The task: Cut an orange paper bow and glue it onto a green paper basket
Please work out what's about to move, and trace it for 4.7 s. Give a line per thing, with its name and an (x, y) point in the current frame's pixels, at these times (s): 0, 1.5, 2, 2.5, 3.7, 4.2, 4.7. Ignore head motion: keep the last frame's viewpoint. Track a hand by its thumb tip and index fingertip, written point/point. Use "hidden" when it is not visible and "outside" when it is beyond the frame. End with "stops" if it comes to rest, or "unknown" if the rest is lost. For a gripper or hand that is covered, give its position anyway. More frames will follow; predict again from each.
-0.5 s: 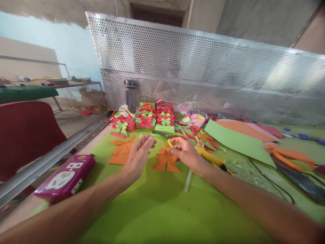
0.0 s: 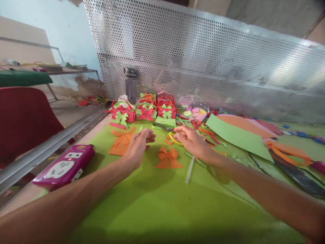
green paper basket: (165, 122) hidden hidden hidden (155, 119) (152, 121) (148, 124)
yellow-handled scissors: (172, 135) (173, 134) (173, 134) (173, 134) (173, 128) (175, 135) (198, 139)
left hand: (150, 129)/(153, 133) (155, 132)/(156, 138) (156, 134)/(157, 138) (155, 131)/(155, 131) (149, 115)/(145, 114) unknown

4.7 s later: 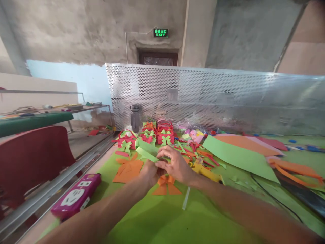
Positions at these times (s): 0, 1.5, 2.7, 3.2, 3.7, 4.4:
green paper basket: (147, 151) (154, 152) (154, 152) (156, 152) (160, 152) (162, 162)
left hand: (162, 149)/(164, 149) (160, 156)/(158, 156) (160, 154)/(158, 155) (163, 156)/(159, 159) (158, 153)/(159, 157) (154, 145)/(162, 150)
right hand: (154, 163)/(156, 162) (162, 159)/(166, 154) (166, 155)/(169, 147) (163, 160)/(164, 151) (166, 157)/(167, 154) (167, 161)/(169, 159)

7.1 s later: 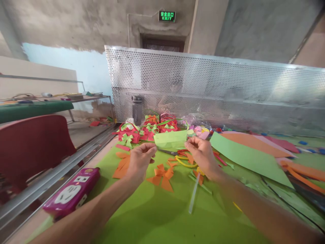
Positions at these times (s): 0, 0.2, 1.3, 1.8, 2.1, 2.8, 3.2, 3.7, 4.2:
green paper basket: (171, 140) (170, 140) (167, 144) (164, 148) (166, 150) (164, 152) (169, 147) (166, 149) (165, 150)
left hand: (159, 147)/(155, 148) (160, 148)/(155, 151) (159, 142)/(160, 145) (156, 144)/(157, 145) (158, 146)/(159, 146) (160, 146)/(163, 149) (177, 163)/(170, 140) (172, 159)/(167, 143) (161, 144)/(165, 144)
right hand: (185, 142)/(187, 147) (184, 142)/(186, 147) (182, 146)/(184, 150) (179, 148)/(181, 151) (177, 154)/(177, 144) (181, 153)/(170, 144) (169, 159)/(174, 140) (165, 169)/(169, 146) (166, 167)/(169, 146)

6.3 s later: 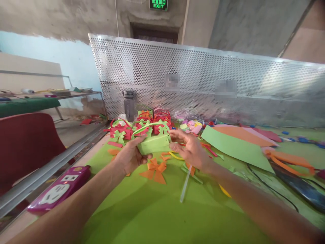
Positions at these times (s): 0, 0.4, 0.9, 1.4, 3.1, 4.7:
green paper basket: (154, 144) (160, 144) (156, 149) (154, 148) (140, 135) (155, 154)
yellow hot glue gun: (207, 164) (207, 164) (207, 164) (207, 164) (182, 156) hidden
left hand: (148, 136)/(150, 138) (153, 139)/(154, 140) (150, 147)/(151, 147) (146, 151)/(148, 147) (127, 136)/(132, 135) (147, 149)/(154, 149)
right hand: (167, 146)/(166, 134) (164, 156)/(170, 131) (167, 163)/(172, 137) (192, 143)/(190, 139) (182, 171)/(182, 169) unknown

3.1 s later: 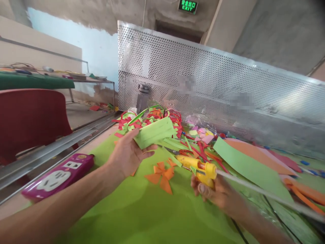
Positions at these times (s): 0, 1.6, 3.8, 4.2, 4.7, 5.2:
green paper basket: (154, 133) (167, 157) stops
yellow hot glue gun: (199, 167) hidden (193, 192) (193, 192) (194, 189) (196, 190)
left hand: (140, 131)/(146, 131) (158, 150)/(165, 151) stops

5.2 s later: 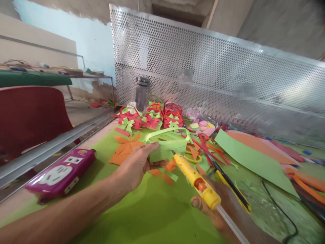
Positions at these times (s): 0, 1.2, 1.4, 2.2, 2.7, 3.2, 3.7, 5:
green paper basket: (167, 149) (165, 146) (160, 136) (158, 134) (156, 131) (155, 132) (155, 138) (161, 141)
orange paper bow: (162, 173) (162, 173) (162, 173) (162, 173) (165, 170) (164, 165) (165, 168) (177, 151)
yellow hot glue gun: (197, 181) (196, 180) (199, 176) (207, 166) (203, 156) stops
left hand: (160, 143)/(166, 145) (156, 141)/(163, 140) (150, 132)/(155, 132) (149, 129)/(152, 130) (149, 126)/(148, 128) (145, 127)/(148, 127) (148, 133)/(150, 134) (152, 137)/(158, 138)

